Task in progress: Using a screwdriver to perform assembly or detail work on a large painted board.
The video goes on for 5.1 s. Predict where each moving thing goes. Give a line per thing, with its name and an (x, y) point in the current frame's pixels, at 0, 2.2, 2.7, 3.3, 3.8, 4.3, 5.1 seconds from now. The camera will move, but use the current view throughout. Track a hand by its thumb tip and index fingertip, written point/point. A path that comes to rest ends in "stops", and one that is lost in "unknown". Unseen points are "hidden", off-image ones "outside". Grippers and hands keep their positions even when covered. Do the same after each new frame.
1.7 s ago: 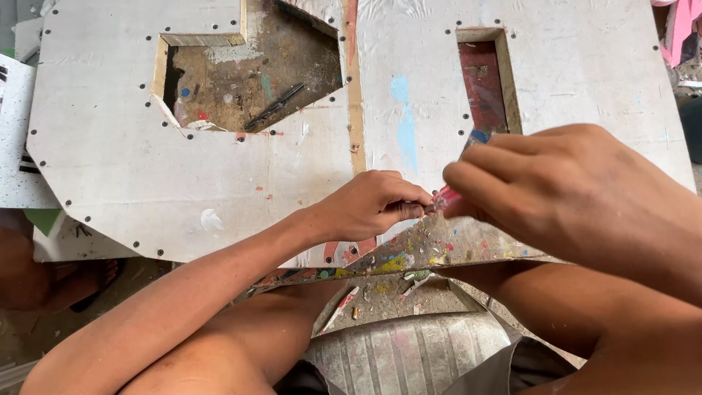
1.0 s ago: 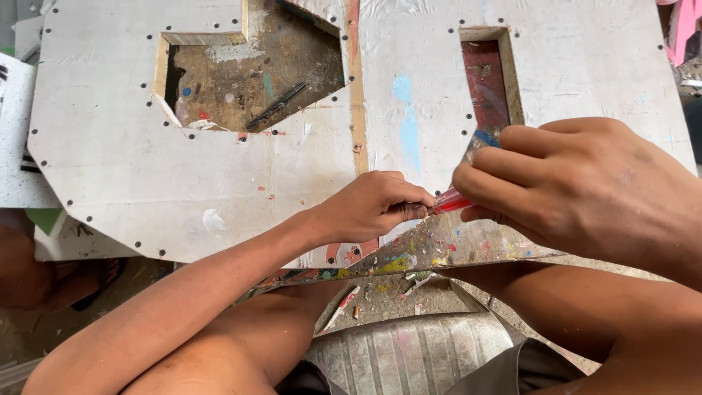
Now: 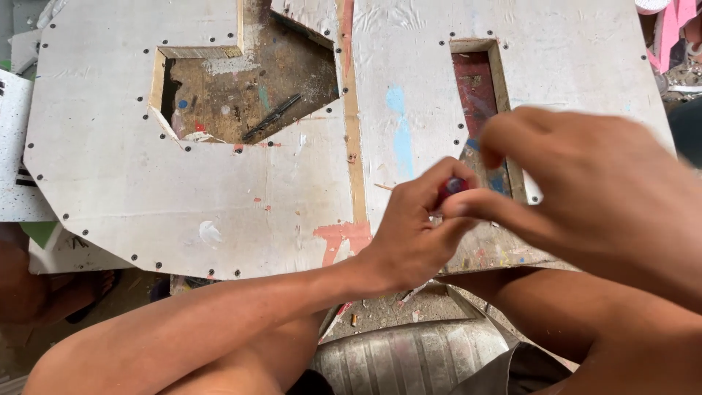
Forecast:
red-handled screwdriver: (453, 188) hidden hidden (458, 215) (448, 203) stops
left hand: (479, 213)/(479, 205) (502, 196)/(438, 195) (524, 211)/(448, 197) (501, 250)/(446, 232) (492, 238)/(448, 238) (486, 230)/(443, 221) (455, 231)/(434, 221)

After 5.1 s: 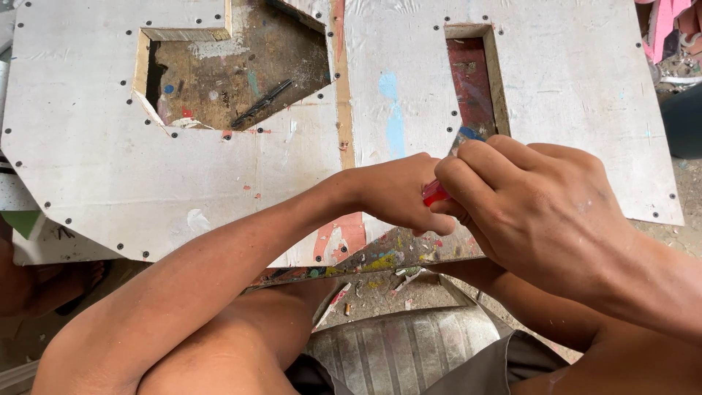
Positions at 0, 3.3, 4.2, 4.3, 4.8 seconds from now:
red-handled screwdriver: (434, 193) (458, 139) (421, 133) (422, 132) (436, 152)
left hand: (445, 223)/(424, 213) (463, 146)/(477, 132) (439, 146)/(428, 123) (435, 146)/(441, 119) (415, 131)/(436, 132)

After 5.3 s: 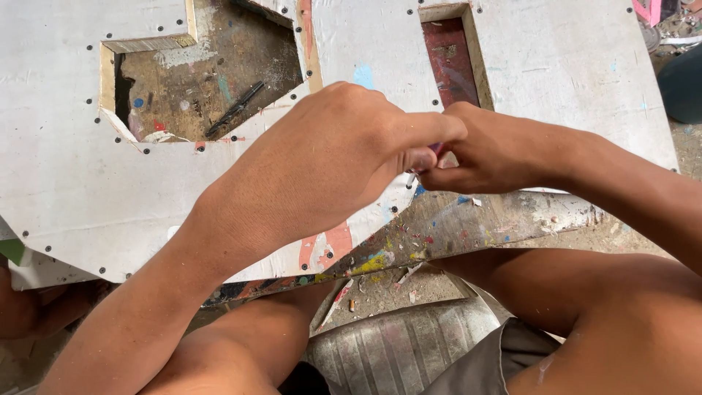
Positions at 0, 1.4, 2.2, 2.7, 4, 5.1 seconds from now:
red-handled screwdriver: (429, 153) hidden (462, 155) (449, 134) (442, 160) (443, 140)
left hand: (403, 149)/(439, 149) (431, 123)/(435, 146) (358, 108)/(336, 96) (326, 116)/(322, 101) stops
right hand: (425, 169)/(450, 170) (452, 165)/(474, 168) (477, 94)/(470, 176) (428, 118)/(461, 113) (433, 160)/(475, 174) (456, 173)/(469, 177)

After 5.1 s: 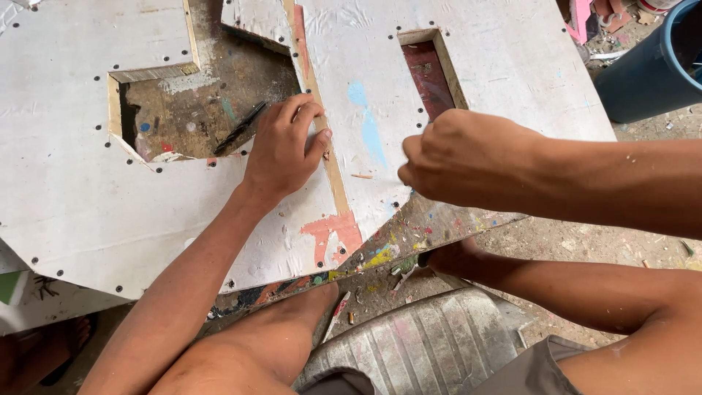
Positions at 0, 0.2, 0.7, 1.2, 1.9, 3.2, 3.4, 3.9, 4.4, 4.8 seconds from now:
red-handled screwdriver: (434, 135) (434, 131) hidden hidden (433, 142) (425, 161) (423, 164) (402, 152) (418, 154) (423, 141)
left hand: (327, 130)/(321, 117) (327, 130)/(320, 118) (358, 147)/(372, 137) (399, 176)/(401, 182) (413, 180)/(418, 177) (425, 187)/(411, 173) (418, 181)/(420, 171) (412, 183)/(407, 171) (412, 179)/(422, 168) (423, 187)/(412, 175)
right hand: (448, 162)/(458, 165) (437, 177)/(431, 174) (446, 161)/(457, 163) (416, 147)/(426, 146) (425, 151)/(464, 146) (428, 138)/(461, 147) (475, 147)/(464, 156) (415, 152)/(444, 149) (444, 141)/(446, 146) (425, 133)/(465, 140)

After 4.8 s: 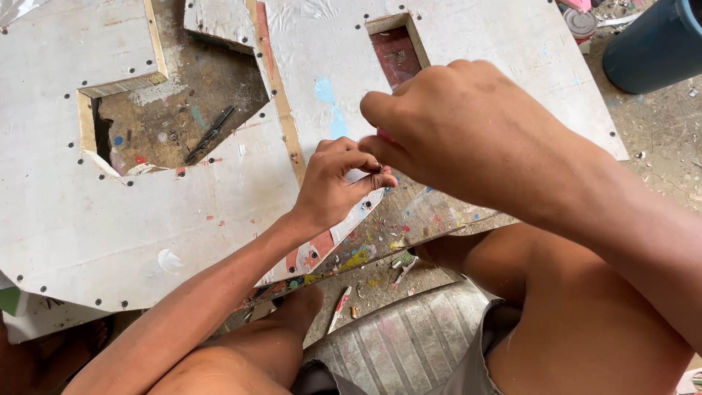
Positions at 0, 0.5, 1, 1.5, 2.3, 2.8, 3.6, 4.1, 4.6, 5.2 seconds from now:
red-handled screwdriver: (383, 138) (398, 144) (388, 132) (385, 141) (392, 150) (394, 148) (398, 146) (398, 143) (396, 144) (388, 143)
left hand: (395, 184)/(381, 173) (389, 178)/(392, 178) (385, 177)/(391, 162) (396, 188)/(376, 171) (376, 173)/(374, 183) (382, 172)/(381, 172) (392, 169)/(380, 172) (394, 172)/(383, 174) (393, 175)/(381, 179) (394, 182)/(388, 185)
right hand: (373, 132)/(415, 137) (372, 152)/(404, 131) (381, 131)/(419, 130) (367, 148)/(406, 138) (372, 156)/(406, 150) (374, 145)/(400, 144) (362, 149)/(404, 134) (360, 150)/(403, 134) (359, 151)/(396, 135) (369, 143)/(398, 137)

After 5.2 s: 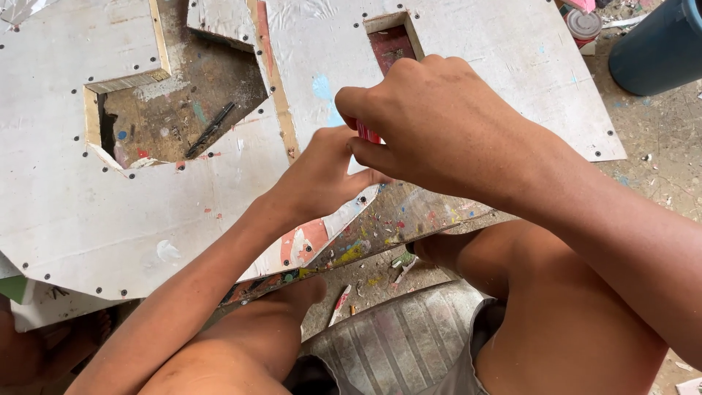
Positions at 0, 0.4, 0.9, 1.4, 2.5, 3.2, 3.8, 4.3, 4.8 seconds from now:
red-handled screwdriver: (369, 133) (353, 144) (383, 122) (441, 53) (437, 141) stops
black pen: (209, 129) (209, 129) (209, 129) (209, 129) (209, 85) (380, 139) (365, 160) (359, 172) (364, 162)
left hand: (386, 178)/(381, 181) (378, 195)/(349, 182) (374, 183)/(367, 176) (382, 147)/(359, 151) (212, 95)/(208, 100) (376, 140)/(390, 135) (385, 165)/(376, 155) (369, 165)/(392, 157) (388, 166)/(397, 171)
right hand: (359, 138)/(388, 132) (349, 155)/(371, 144) (381, 132)/(384, 124) (450, 39)/(478, 46) (396, 124)/(408, 106) (397, 122)/(395, 110) (384, 149)/(362, 150) (372, 148)/(411, 149) (399, 161)/(414, 158)

